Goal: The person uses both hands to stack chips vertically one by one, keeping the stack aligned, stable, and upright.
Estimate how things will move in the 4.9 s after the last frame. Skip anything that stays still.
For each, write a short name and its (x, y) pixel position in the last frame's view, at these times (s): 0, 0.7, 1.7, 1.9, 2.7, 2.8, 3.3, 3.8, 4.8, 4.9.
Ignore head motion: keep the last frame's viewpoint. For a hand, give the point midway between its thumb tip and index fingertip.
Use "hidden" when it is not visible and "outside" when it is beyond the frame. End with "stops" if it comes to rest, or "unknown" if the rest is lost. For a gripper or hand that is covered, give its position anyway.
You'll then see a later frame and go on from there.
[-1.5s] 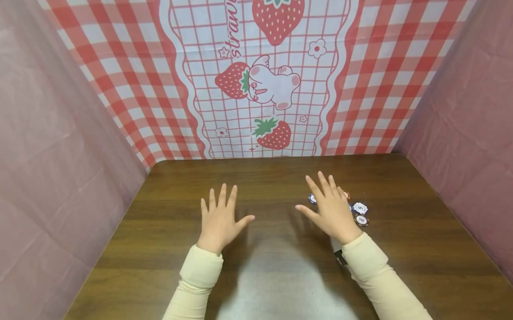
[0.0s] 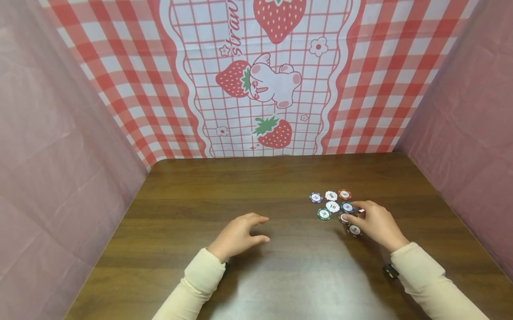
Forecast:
black-rimmed poker chip: (354, 230) (353, 229) (352, 230) (347, 229) (322, 226) (318, 227) (303, 231) (291, 236) (281, 241) (281, 242)
left hand: (274, 228) (278, 235) (279, 241) (280, 241) (283, 242) (284, 241) (284, 241) (284, 240) (284, 244) (284, 244)
right hand: (350, 210) (353, 230) (355, 232) (351, 230) (325, 226) (322, 227) (306, 232) (295, 236) (285, 242) (285, 242)

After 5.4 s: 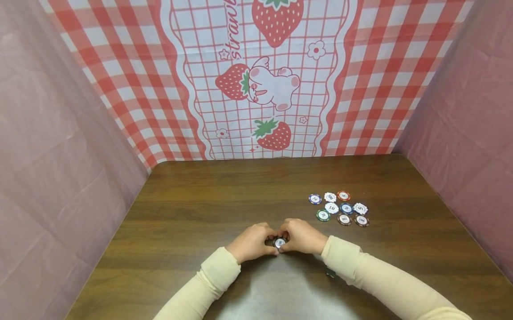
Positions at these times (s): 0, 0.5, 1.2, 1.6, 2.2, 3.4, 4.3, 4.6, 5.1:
right hand: (284, 243) (288, 236) (328, 212) (354, 206) (372, 205) (370, 218) (368, 220) stops

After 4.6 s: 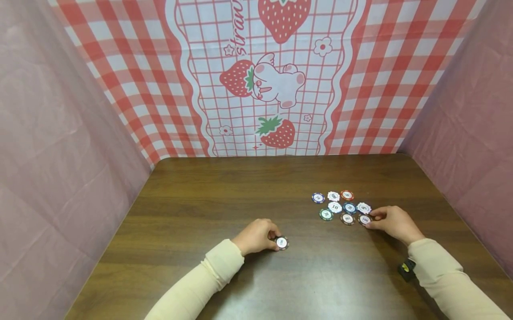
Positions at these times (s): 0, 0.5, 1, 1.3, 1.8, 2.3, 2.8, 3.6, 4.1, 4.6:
brown-rimmed poker chip: (365, 220) (365, 220) (364, 220) (365, 221) (365, 216) (358, 208) (331, 209) (298, 224) (289, 234) (285, 238)
right hand: (371, 220) (369, 222) (367, 222) (368, 223) (371, 218) (363, 209) (336, 211) (303, 226) (295, 234) (291, 239)

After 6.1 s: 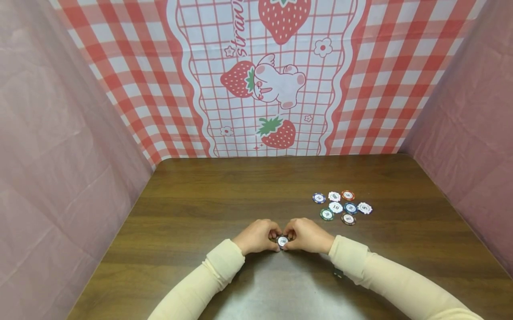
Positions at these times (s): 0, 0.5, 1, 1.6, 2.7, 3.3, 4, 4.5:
right hand: (289, 242) (289, 241) (294, 233) (311, 214) (368, 194) (373, 199) (374, 204) (370, 209)

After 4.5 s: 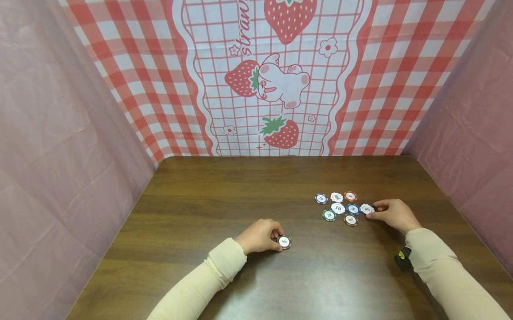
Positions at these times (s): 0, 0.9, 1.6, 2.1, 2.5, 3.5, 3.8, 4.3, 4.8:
white and blue 5 poker chip: (367, 209) (367, 208) (367, 206) (362, 200) (351, 198) (311, 213) (302, 220) (292, 231) (288, 238)
right hand: (373, 210) (371, 211) (371, 209) (368, 202) (356, 201) (317, 215) (308, 222) (299, 233) (295, 239)

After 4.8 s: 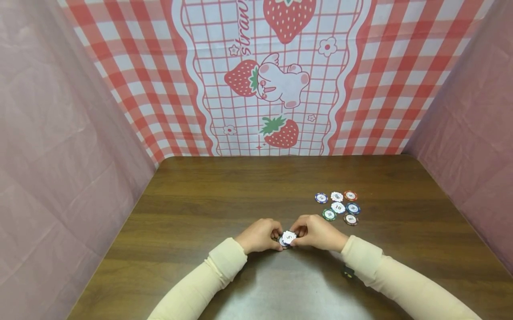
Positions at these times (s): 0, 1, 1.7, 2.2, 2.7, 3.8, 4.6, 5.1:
right hand: (295, 239) (292, 241) (291, 241) (291, 241) (298, 222) (348, 202) (358, 209) (355, 214)

